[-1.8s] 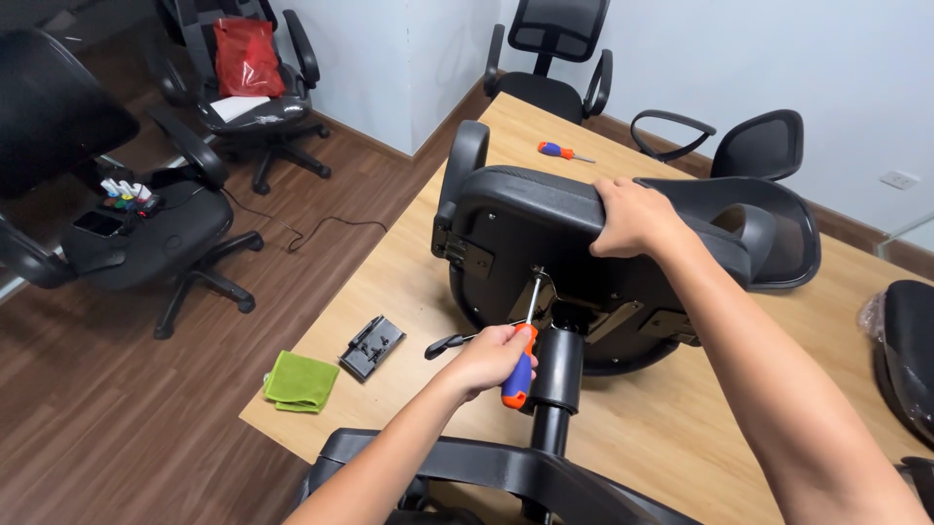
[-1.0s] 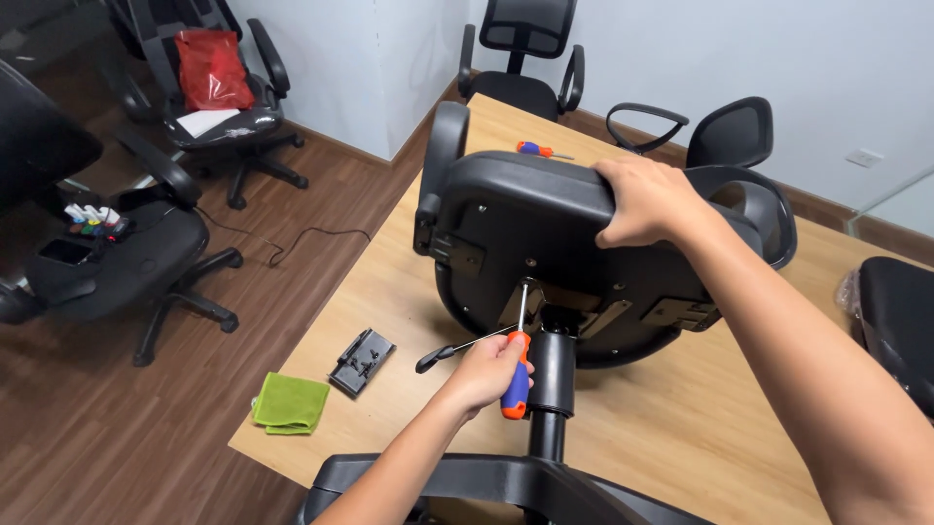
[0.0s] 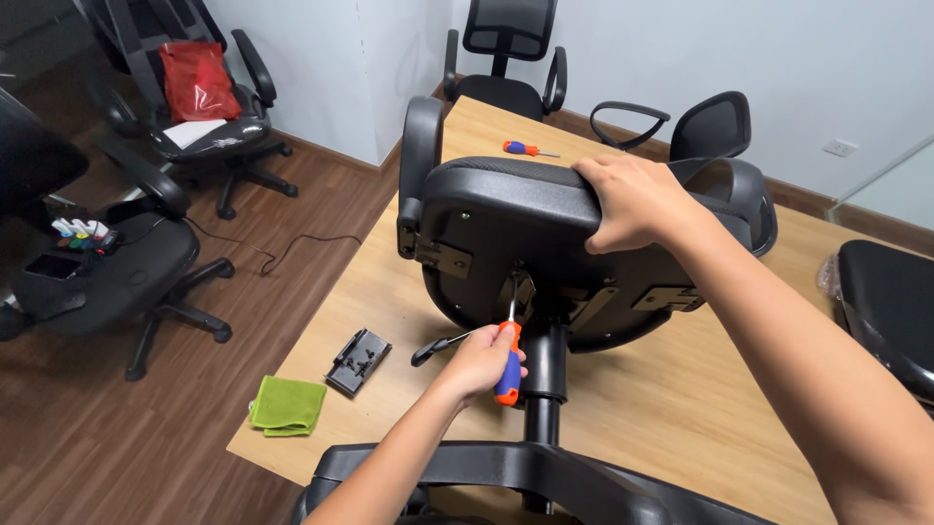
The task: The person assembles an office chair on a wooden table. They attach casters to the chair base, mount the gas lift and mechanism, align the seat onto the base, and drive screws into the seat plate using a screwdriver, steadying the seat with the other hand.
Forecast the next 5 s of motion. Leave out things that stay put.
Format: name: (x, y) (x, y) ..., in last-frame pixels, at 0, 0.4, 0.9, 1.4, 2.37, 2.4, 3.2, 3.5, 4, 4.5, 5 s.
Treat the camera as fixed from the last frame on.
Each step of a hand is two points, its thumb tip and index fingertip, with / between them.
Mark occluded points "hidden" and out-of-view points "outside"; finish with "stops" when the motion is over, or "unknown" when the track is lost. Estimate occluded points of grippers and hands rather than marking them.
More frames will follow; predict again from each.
left hand: (511, 325)/(521, 340) (510, 325)/(520, 340) (522, 328)/(505, 334) (523, 322)/(528, 335) (531, 350)/(514, 354) (531, 349)/(514, 354) (518, 344)/(524, 338) (525, 347)/(511, 348) (525, 319)/(509, 339) (525, 346)/(520, 345) (527, 335)/(529, 344)

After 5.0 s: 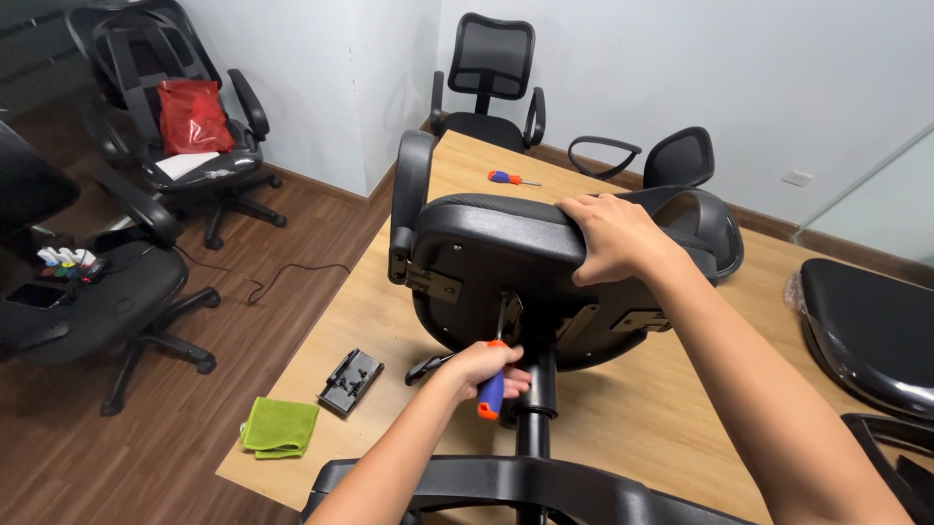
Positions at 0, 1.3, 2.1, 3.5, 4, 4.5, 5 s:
large orange and blue screwdriver: (495, 359) (486, 356) (426, 281) (432, 303) (501, 300) (653, 349) (725, 352)
small black screw: hidden hidden hidden hidden (438, 268) (614, 285) (697, 283)
left hand: (520, 355)/(522, 363) (503, 332)/(498, 345) (434, 275)/(440, 267) (377, 325)/(377, 321) (431, 273)/(434, 264) (603, 281)/(615, 274) (701, 276)/(694, 278)
right hand: (583, 279)/(562, 206) (598, 302)/(597, 224) (434, 307)/(439, 262) (444, 323)/(439, 306) (510, 312)/(495, 292) (662, 366)/(641, 336) (735, 370)/(711, 328)

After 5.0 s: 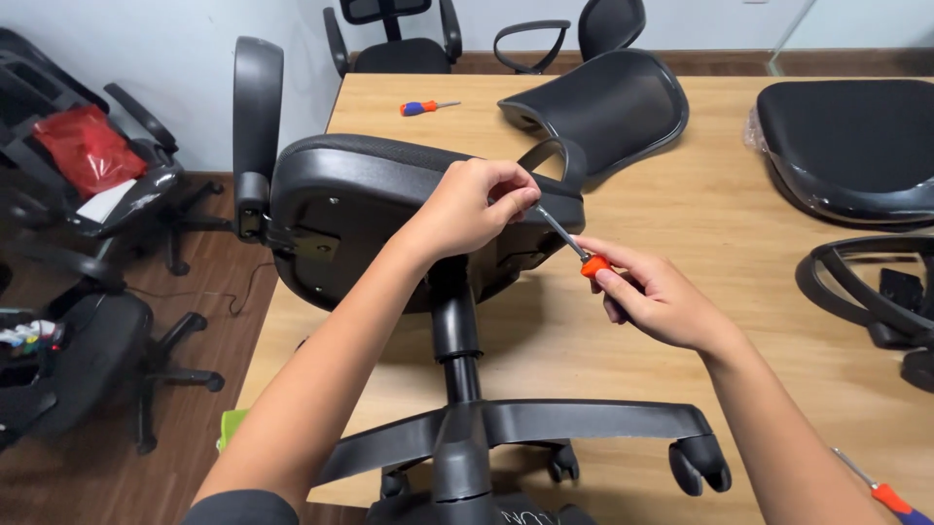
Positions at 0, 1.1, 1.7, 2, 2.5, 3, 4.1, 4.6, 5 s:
large orange and blue screwdriver: (590, 264) (592, 268) (595, 275) (599, 281) (594, 292) (589, 331) (514, 364) stops
small black screw: (534, 203) (535, 204) (547, 216) (556, 224) (559, 222) (550, 268) hidden hidden hidden
left hand: (534, 194)/(533, 197) (533, 196)/(534, 200) (547, 208)/(542, 213) (553, 215)/(542, 207) (553, 217)/(546, 209) (539, 223)/(552, 168) (523, 239)/(519, 197) (519, 220)/(524, 173) (514, 213)/(531, 150)
right hand: (600, 281)/(572, 242) (601, 281)/(573, 245) (587, 281)/(568, 221) (578, 262)/(555, 218) (571, 253)/(556, 214) (567, 297)/(552, 263) (502, 335)/(498, 303) stops

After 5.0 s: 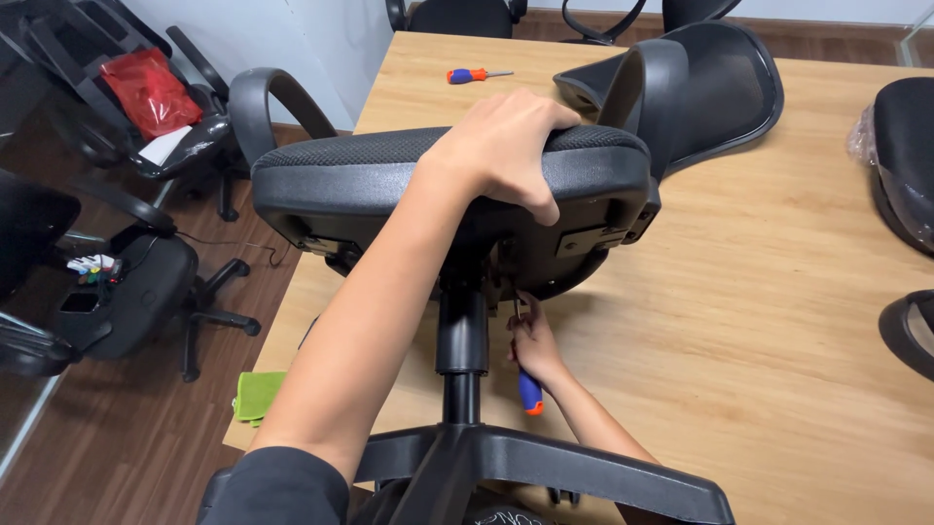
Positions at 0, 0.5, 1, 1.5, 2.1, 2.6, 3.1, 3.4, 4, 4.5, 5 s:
large orange and blue screwdriver: (525, 357) (518, 354) (509, 349) (511, 341) (511, 352) (513, 349) (512, 347) (514, 350) (516, 347) (525, 347) (526, 348)
left hand: (538, 214)/(570, 138) (531, 207)/(560, 114) (534, 213)/(565, 131) (530, 214)/(561, 119) (538, 215)/(571, 132) (528, 219)/(562, 132) (526, 218)/(561, 129) (526, 219)/(563, 125) (532, 217)/(552, 151) stops
right hand: (516, 326)/(519, 291) (512, 326)/(517, 287) (506, 316)/(514, 289) (509, 313)/(514, 290) (507, 316)/(511, 293) (505, 314)/(511, 289) (498, 322)/(511, 307) (503, 319)/(508, 308) (508, 316)/(511, 306) (519, 331)/(514, 298) (508, 341)/(519, 304)

